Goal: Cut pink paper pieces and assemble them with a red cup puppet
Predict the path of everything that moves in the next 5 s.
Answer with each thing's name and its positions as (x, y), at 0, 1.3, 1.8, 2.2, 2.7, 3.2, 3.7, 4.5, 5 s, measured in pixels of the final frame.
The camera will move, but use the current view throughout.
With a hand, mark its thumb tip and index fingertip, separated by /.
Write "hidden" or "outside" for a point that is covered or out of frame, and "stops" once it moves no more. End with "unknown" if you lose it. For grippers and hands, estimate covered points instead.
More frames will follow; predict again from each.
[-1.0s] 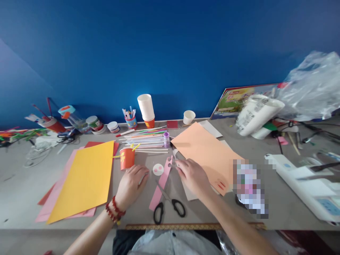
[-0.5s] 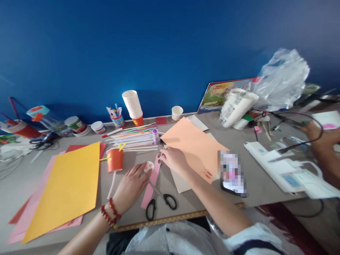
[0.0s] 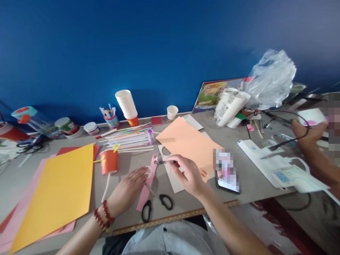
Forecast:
black and clear pen: (169, 162) (166, 180) (172, 190) (172, 185) (170, 175) (180, 164) (171, 173) (162, 181) (162, 181)
left hand: (142, 183)/(151, 175) (155, 198)/(157, 218) (157, 207)/(148, 232) (165, 207)/(169, 210) (158, 195)/(154, 218) (148, 202)/(139, 216) (143, 187)/(149, 180) (145, 187)/(147, 175) (144, 186)/(147, 175)
right hand: (170, 164)/(166, 162) (153, 183)/(153, 197) (157, 192)/(158, 206) (157, 188)/(160, 203) (153, 176)/(156, 194) (169, 161)/(169, 173) (161, 166)/(155, 163) (157, 177)/(148, 173) (157, 177)/(148, 173)

